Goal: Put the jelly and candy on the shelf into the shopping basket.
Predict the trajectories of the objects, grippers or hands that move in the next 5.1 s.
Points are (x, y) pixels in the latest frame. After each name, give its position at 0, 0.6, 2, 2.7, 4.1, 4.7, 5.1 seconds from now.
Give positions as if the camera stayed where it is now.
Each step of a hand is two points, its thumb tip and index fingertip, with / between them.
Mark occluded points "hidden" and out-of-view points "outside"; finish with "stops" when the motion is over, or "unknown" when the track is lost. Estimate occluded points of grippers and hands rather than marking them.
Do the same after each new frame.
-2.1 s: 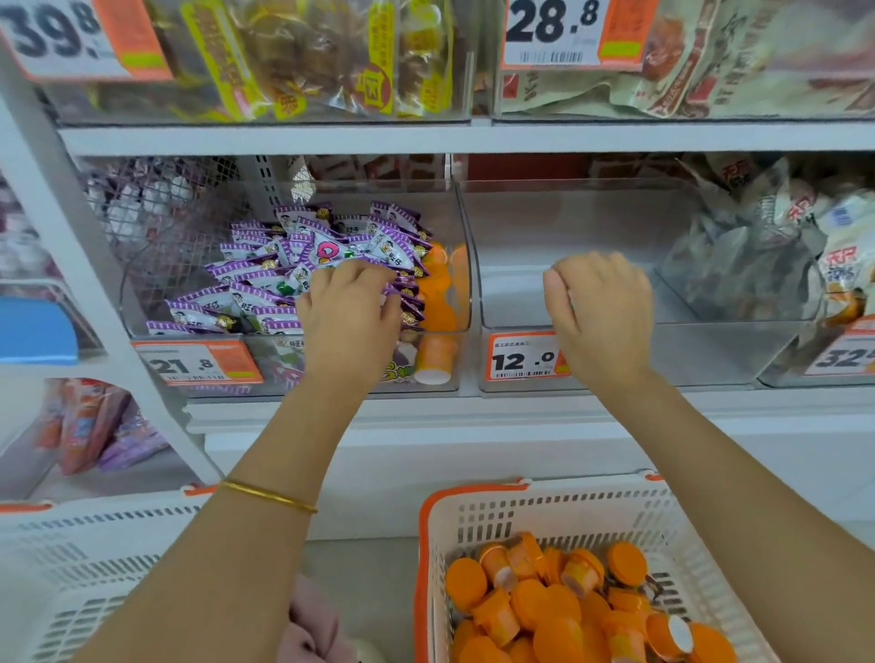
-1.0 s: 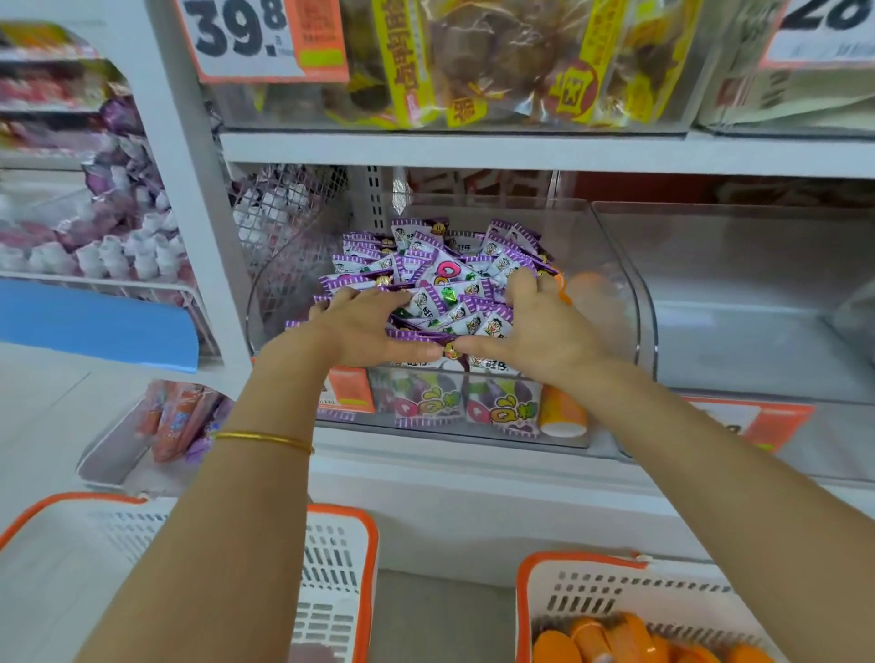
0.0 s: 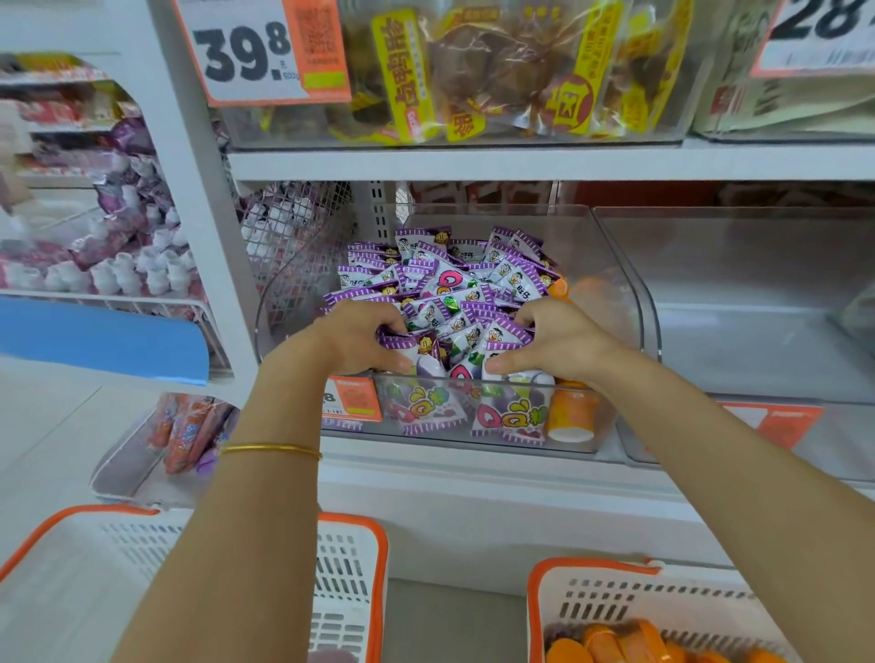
bunch of purple candy packets: (462, 379) (462, 358) outside (683, 661) stops
bunch of purple candy packets: (444, 290) (444, 290) (444, 290) (444, 290) (428, 327) (451, 283) (514, 299)
left hand: (408, 362)/(407, 330) (399, 345)/(397, 332) outside (772, 628)/(775, 577) (391, 324)/(388, 304) (397, 237)/(382, 220) (437, 264)/(426, 252)
right hand: (484, 362)/(508, 326) (490, 335)/(506, 314) outside outside/(821, 623) (432, 321)/(451, 292) (462, 253)/(518, 235) (524, 248)/(591, 226)

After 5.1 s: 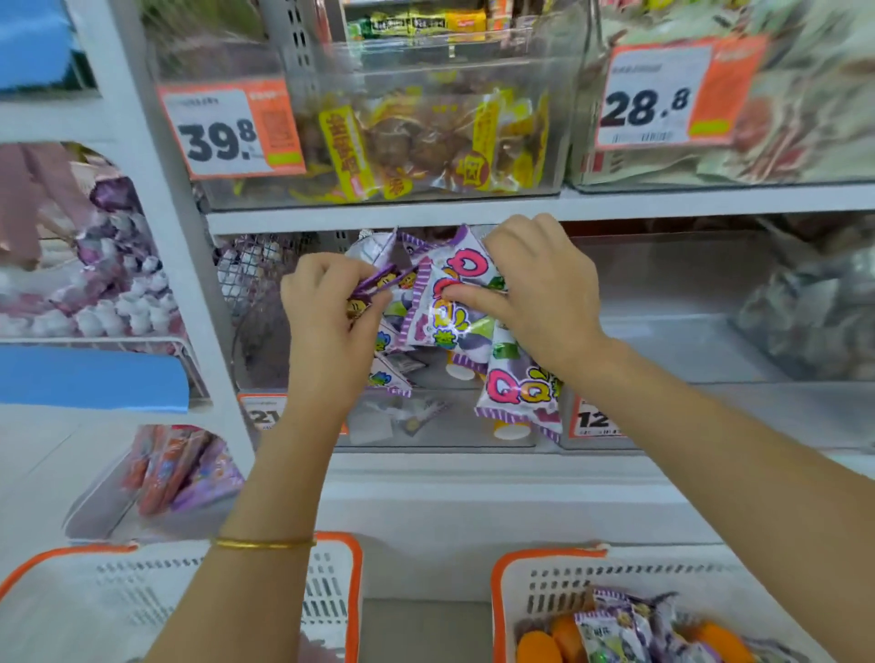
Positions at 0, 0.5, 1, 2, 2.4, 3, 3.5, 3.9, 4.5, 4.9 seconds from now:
bunch of purple candy packets: (440, 317) (821, 537) outside (581, 548) stops
bunch of purple candy packets: (397, 306) (397, 306) (397, 306) (402, 309) (399, 304) (394, 314) (386, 324) (389, 329) (398, 304) (461, 325)
left hand: (381, 293)/(371, 285) (628, 468)/(674, 446) outside/(714, 602) (399, 346)/(366, 297) (399, 332)/(367, 265) (391, 301)/(368, 272) (387, 303)/(360, 286) (389, 302)/(367, 282) (395, 265)/(373, 268) (470, 281)/(444, 276)
right hand: (442, 278)/(496, 258) (793, 510)/(845, 480) (758, 655)/(777, 643) (451, 319)/(467, 271) (430, 339)/(436, 255) (405, 325)/(435, 275) (410, 371)/(406, 284) (401, 328)/(419, 287) (423, 281)/(437, 273) (497, 313)/(515, 288)

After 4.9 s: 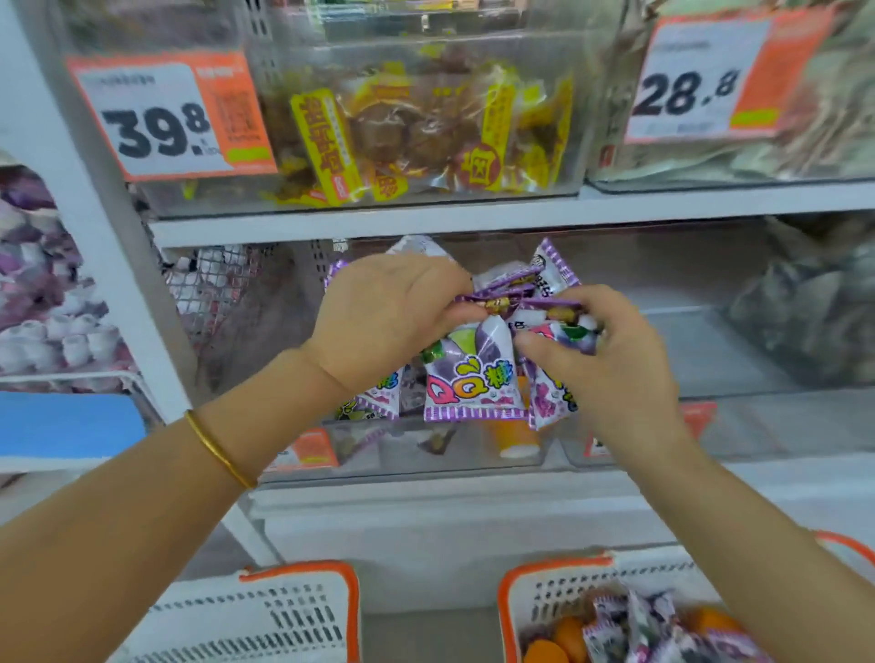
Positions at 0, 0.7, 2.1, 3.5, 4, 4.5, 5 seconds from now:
bunch of purple candy packets: (465, 342) outside (652, 626) stops
small bunch of purple candy packets: (384, 407) (384, 407) (405, 400) (406, 356) (493, 365) outside outside
orange jelly cup: (454, 375) (454, 375) (445, 383) (455, 336) (558, 327) (752, 662) outside
left hand: (482, 300)/(446, 290) outside (413, 429)/(410, 374) (383, 346)/(393, 309) (460, 347)/(487, 290) outside outside/(733, 590)
right hand: (513, 334)/(536, 308) outside (440, 433)/(407, 341) (451, 335)/(445, 323) (567, 359)/(615, 318) outside outside

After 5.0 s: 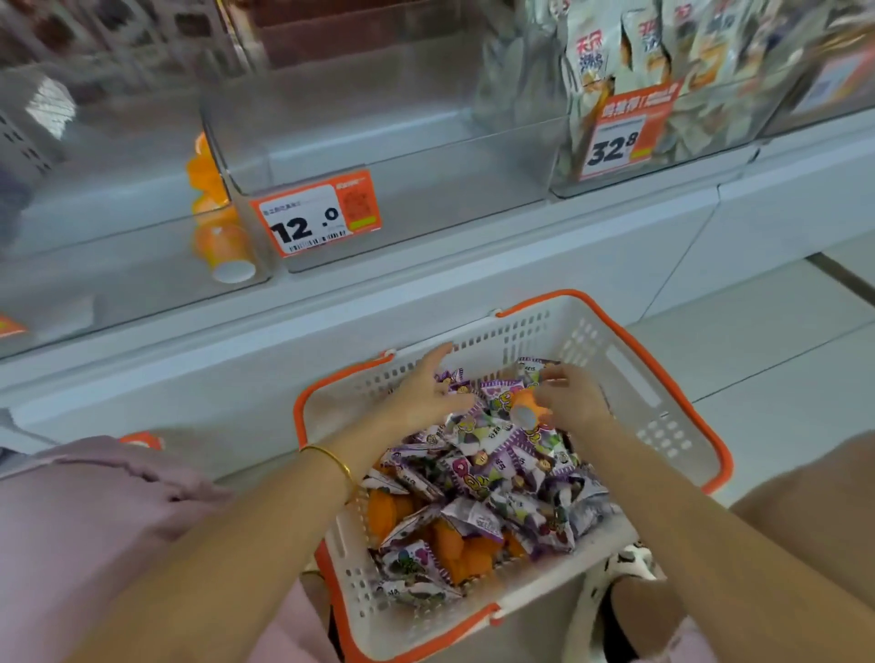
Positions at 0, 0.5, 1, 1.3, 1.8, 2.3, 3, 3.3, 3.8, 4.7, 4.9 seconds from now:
orange jelly cup: (528, 407) (566, 387) (566, 387) (566, 387) (566, 387) hidden hidden hidden hidden hidden hidden
pair of orange jelly cups: (224, 242) (224, 242) (224, 242) (199, 246) (95, 191) outside outside outside outside (437, 433) (460, 431)
pair of orange jelly cups: (206, 167) (206, 167) (206, 167) (206, 167) (206, 167) (204, 157) (200, 143) (210, 181) (159, 172) (512, 411) (522, 428)
left hand: (476, 399)/(457, 341) (144, 163)/(154, 149) (36, 196)/(30, 167) (47, 193)/(40, 168) outside/(4, 138) outside/(44, 145) outside/(10, 150) outside outside (436, 390)/(423, 390) (457, 398)/(457, 391)
right hand: (538, 392)/(539, 376) (233, 178)/(195, 156) (179, 247)/(203, 211) (177, 254)/(199, 227) (101, 223)/(81, 157) outside/(34, 54) (161, 173)/(196, 133) (166, 178)/(195, 144) (134, 149)/(137, 125) (498, 386)/(515, 364) (511, 390)/(528, 375)

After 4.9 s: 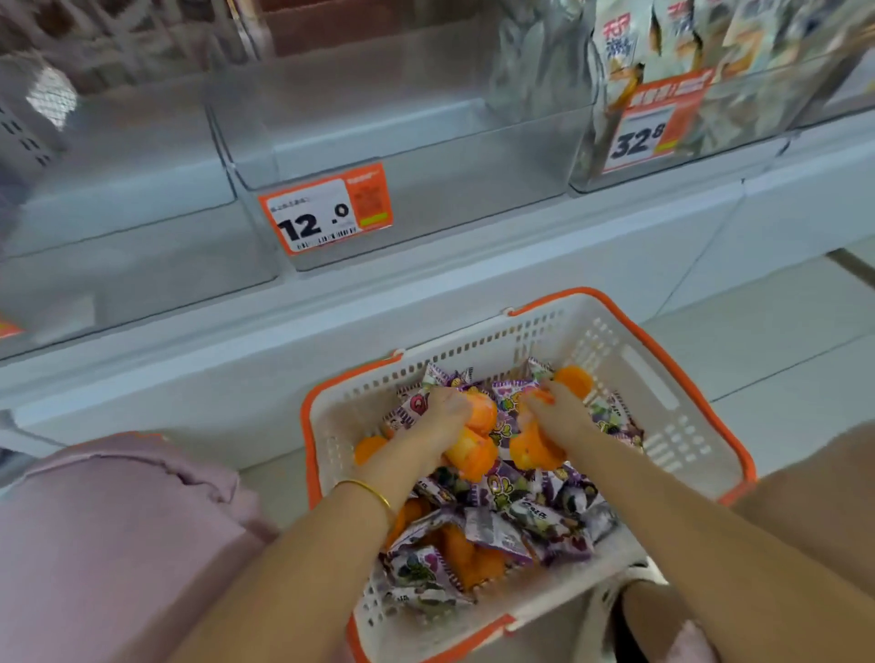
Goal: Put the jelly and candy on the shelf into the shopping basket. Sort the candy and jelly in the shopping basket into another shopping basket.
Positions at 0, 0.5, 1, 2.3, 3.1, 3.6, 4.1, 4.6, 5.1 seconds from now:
pair of orange jelly cups: (472, 435) (531, 460) stops
pair of orange jelly cups: (535, 431) (547, 389) (596, 350) stops
white basket with orange handles: outside outside outside (122, 618) (234, 557) (255, 555) (244, 557) stops
few purple QQ candy packets: hidden hidden hidden hidden (495, 438) (496, 434) (462, 409) (439, 403) (437, 425)
left hand: (469, 400)/(468, 393) (342, 410)/(338, 395) (239, 471)/(201, 456) (340, 498)/(323, 482) (449, 486)/(427, 454) (460, 487)/(437, 446) (420, 474)/(397, 439) (365, 453)/(345, 428) (424, 424)/(363, 380)
right hand: (525, 392)/(542, 377) (476, 373)/(486, 352) (405, 408)/(410, 385) (459, 437)/(449, 411) (487, 488)/(491, 413) (517, 436)/(507, 418) (480, 401)/(476, 371) (456, 395)/(449, 371) (454, 417)/(449, 416)

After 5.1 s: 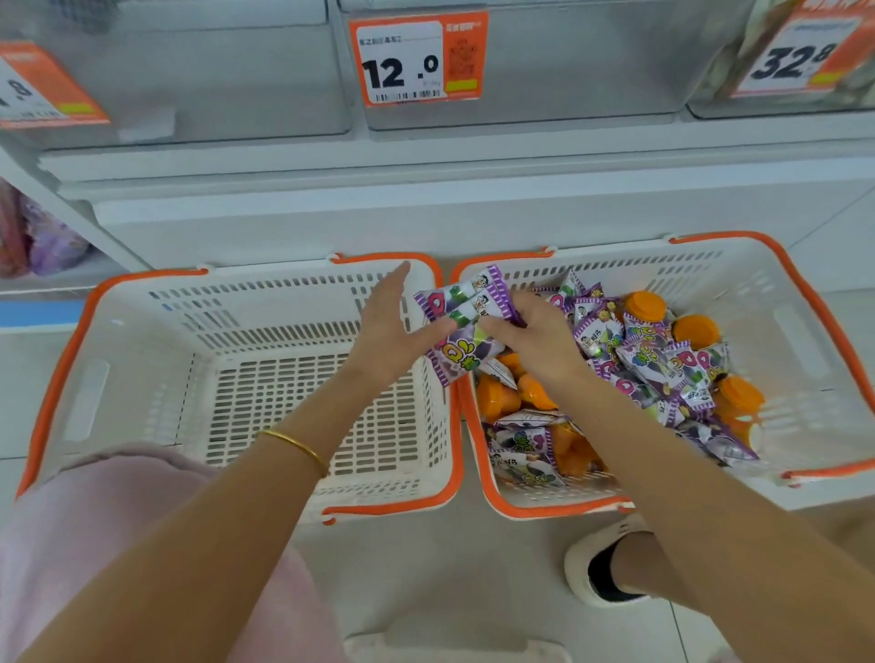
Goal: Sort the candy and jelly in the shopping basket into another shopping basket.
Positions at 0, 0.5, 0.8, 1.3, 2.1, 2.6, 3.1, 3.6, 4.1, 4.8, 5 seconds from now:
few purple QQ candy packets: (465, 324) (459, 323) (459, 331) (450, 324) (474, 312) (421, 300) (344, 360) (353, 386) stops
few purple QQ candy packets: (563, 298) (563, 298) (566, 302) (568, 303) (529, 310) (459, 301) (371, 363) (382, 386) stops
left hand: (453, 316)/(406, 262) (479, 318)/(456, 311) (491, 319)/(468, 311) (478, 306)/(458, 300) (512, 242)/(538, 278) (458, 284)/(439, 266) (333, 330)/(296, 332) (495, 396)/(447, 336) (458, 360)/(440, 318) (589, 314)/(570, 285) (582, 316)/(565, 287)
right hand: (483, 318)/(478, 316) (576, 313)/(592, 277) (526, 325)/(577, 272) (547, 319)/(573, 279) (494, 325)/(516, 231) (431, 309)/(464, 210) (338, 301)/(339, 297) (588, 317)/(585, 308) (641, 319)/(632, 314) (602, 334)/(604, 292) (593, 343)/(603, 318)

